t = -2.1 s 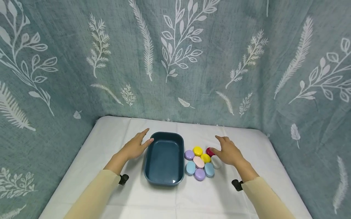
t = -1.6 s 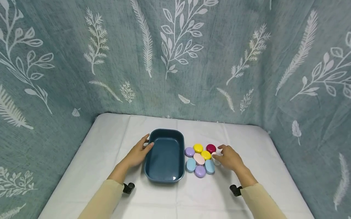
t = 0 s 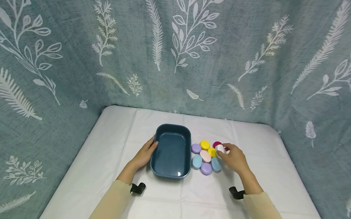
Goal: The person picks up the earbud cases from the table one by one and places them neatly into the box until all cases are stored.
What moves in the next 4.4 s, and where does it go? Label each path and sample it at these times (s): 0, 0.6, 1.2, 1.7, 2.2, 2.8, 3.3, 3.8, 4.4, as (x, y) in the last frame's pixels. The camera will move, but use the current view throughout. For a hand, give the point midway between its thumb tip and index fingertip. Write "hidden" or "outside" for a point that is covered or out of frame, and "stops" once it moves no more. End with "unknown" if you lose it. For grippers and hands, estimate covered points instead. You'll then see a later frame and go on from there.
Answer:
white oval earbud case: (220, 150) (199, 148) (176, 155) (166, 161) (163, 166) stops
right hand: (222, 146) (200, 145) (178, 152) (168, 159) (164, 164) (169, 159) (182, 153) (202, 149) (217, 155)

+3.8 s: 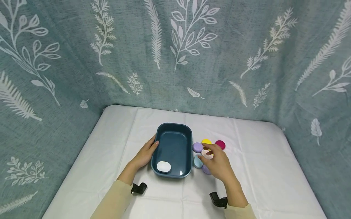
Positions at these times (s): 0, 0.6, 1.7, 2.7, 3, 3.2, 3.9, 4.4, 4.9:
light blue oval earbud case: (218, 163) (218, 163) (219, 162) (207, 152) (200, 152) (195, 152) (183, 156) (179, 162) (178, 165)
right hand: (203, 149) (218, 155) (222, 157) (208, 148) (202, 148) (197, 148) (185, 153) (181, 159) (180, 162)

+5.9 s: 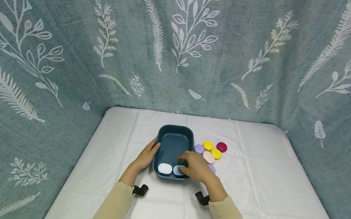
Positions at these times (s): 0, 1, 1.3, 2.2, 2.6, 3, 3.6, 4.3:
pale pink oval earbud case: (209, 157) (209, 157) (209, 157) (207, 156) (207, 156) (206, 154) (201, 149) (187, 151)
right hand: (181, 161) (204, 146) (209, 147) (210, 154) (209, 153) (209, 150) (202, 145) (188, 148)

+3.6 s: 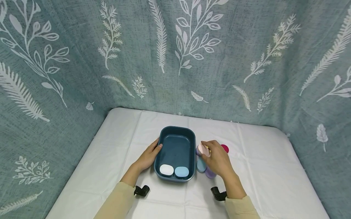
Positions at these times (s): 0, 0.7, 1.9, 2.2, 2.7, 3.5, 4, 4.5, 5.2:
pale pink oval earbud case: (203, 150) (189, 152) (181, 160) (182, 161) stops
right hand: (204, 147) (190, 149) (183, 158) (184, 158) (185, 159) (187, 153) (198, 152) (205, 158) (202, 163)

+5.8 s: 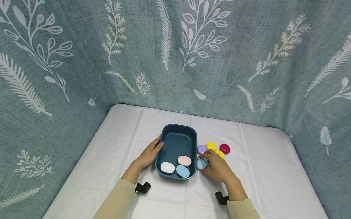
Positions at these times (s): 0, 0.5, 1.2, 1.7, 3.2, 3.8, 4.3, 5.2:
light blue oval earbud case: (202, 163) (203, 160) (205, 155) (199, 152) (174, 155) (170, 159) stops
right hand: (203, 162) (202, 159) (204, 154) (199, 150) (175, 152) (170, 156) (170, 156) (178, 150)

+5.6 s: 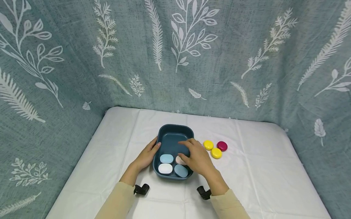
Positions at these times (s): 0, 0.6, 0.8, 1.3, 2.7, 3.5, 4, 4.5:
round lavender earbud case: (209, 170) (209, 170) (209, 170) (209, 170) (206, 162) (199, 151) (192, 147) (186, 147)
right hand: (182, 148) (195, 147) (199, 149) (205, 157) (208, 160) (200, 149) (194, 145) (188, 144)

